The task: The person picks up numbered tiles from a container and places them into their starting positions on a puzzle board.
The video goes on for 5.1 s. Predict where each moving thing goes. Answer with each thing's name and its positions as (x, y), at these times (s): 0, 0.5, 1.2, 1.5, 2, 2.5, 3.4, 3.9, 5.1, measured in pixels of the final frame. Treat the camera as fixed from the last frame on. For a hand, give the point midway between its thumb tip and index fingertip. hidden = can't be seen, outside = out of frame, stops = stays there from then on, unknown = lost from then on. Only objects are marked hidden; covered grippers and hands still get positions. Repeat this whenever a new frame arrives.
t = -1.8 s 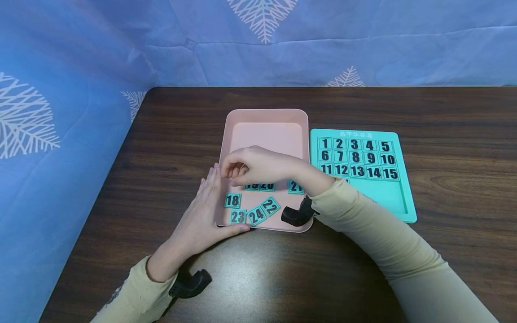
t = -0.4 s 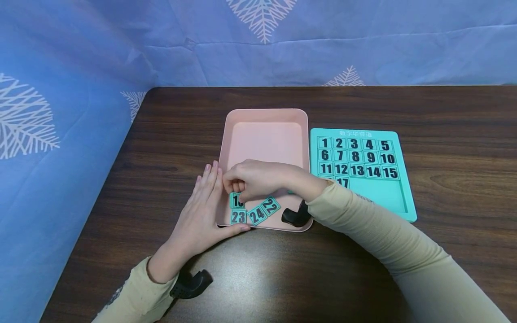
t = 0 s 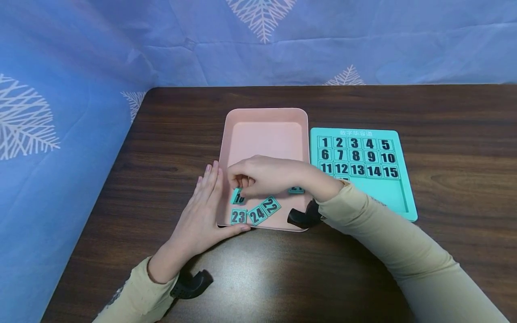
teal number 18 tile: (239, 197) (272, 179) (341, 176) (359, 180) stops
right hand: (248, 192) (280, 174) (345, 170) (361, 174) (366, 178) (367, 179) (363, 178) (363, 174) (268, 176)

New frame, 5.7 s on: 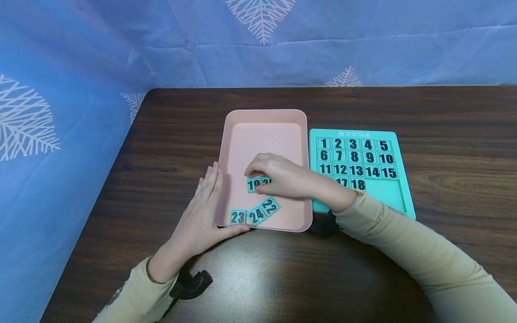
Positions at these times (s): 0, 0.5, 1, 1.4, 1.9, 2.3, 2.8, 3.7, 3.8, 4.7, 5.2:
teal number 19 tile: (254, 185) (254, 185) (256, 183) (289, 177) (343, 178) (370, 182) (378, 186) (374, 186) (374, 186) hidden hidden
right hand: (256, 185) (257, 188) (261, 184) (294, 179) (347, 181) (374, 185) (382, 189) (378, 189) (377, 189) (336, 171) (294, 173)

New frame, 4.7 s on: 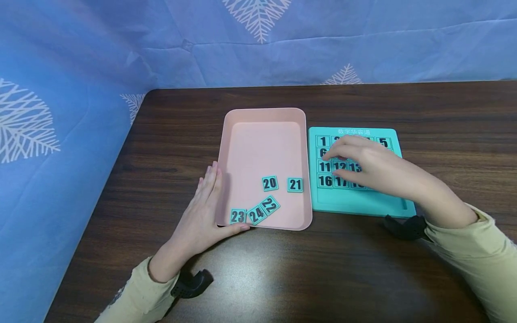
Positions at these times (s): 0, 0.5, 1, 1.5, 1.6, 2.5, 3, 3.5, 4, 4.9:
teal number 20 tile: (270, 183) (270, 183) (270, 183) (274, 180) (275, 177) (361, 169) (386, 175) (394, 183) (391, 184) hidden
right hand: (335, 169) (293, 172) (277, 183) (281, 179) (285, 176) (370, 172) (395, 178) (404, 184) (401, 186) (341, 176)

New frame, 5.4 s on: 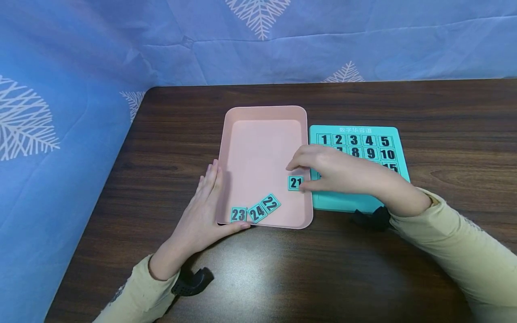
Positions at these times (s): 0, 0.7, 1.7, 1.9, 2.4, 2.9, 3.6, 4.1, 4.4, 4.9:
teal number 21 tile: (296, 183) (292, 184) (327, 179) (332, 186) (327, 193) stops
right hand: (301, 181) (292, 187) (325, 182) (330, 189) (328, 196) (328, 196) (327, 189) (306, 175) (283, 192) (278, 203)

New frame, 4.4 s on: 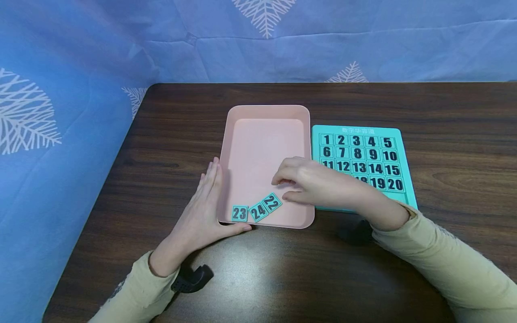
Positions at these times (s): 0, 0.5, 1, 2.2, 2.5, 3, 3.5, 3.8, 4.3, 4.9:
teal number 22 tile: (271, 202) (272, 202) (278, 197) (344, 186) (346, 190) (348, 195) stops
right hand: (286, 191) (280, 203) (286, 197) (346, 182) (349, 186) (353, 189) (349, 192) (349, 192) (345, 182) (292, 183)

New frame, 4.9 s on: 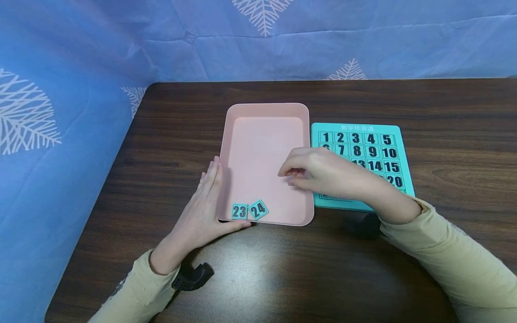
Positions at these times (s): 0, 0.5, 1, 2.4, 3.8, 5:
teal number 23 tile: (239, 212) (239, 212) (240, 211) (278, 187) (365, 193) (363, 194)
right hand: (291, 181) (250, 195) (243, 206) (282, 182) (368, 186) (363, 187)

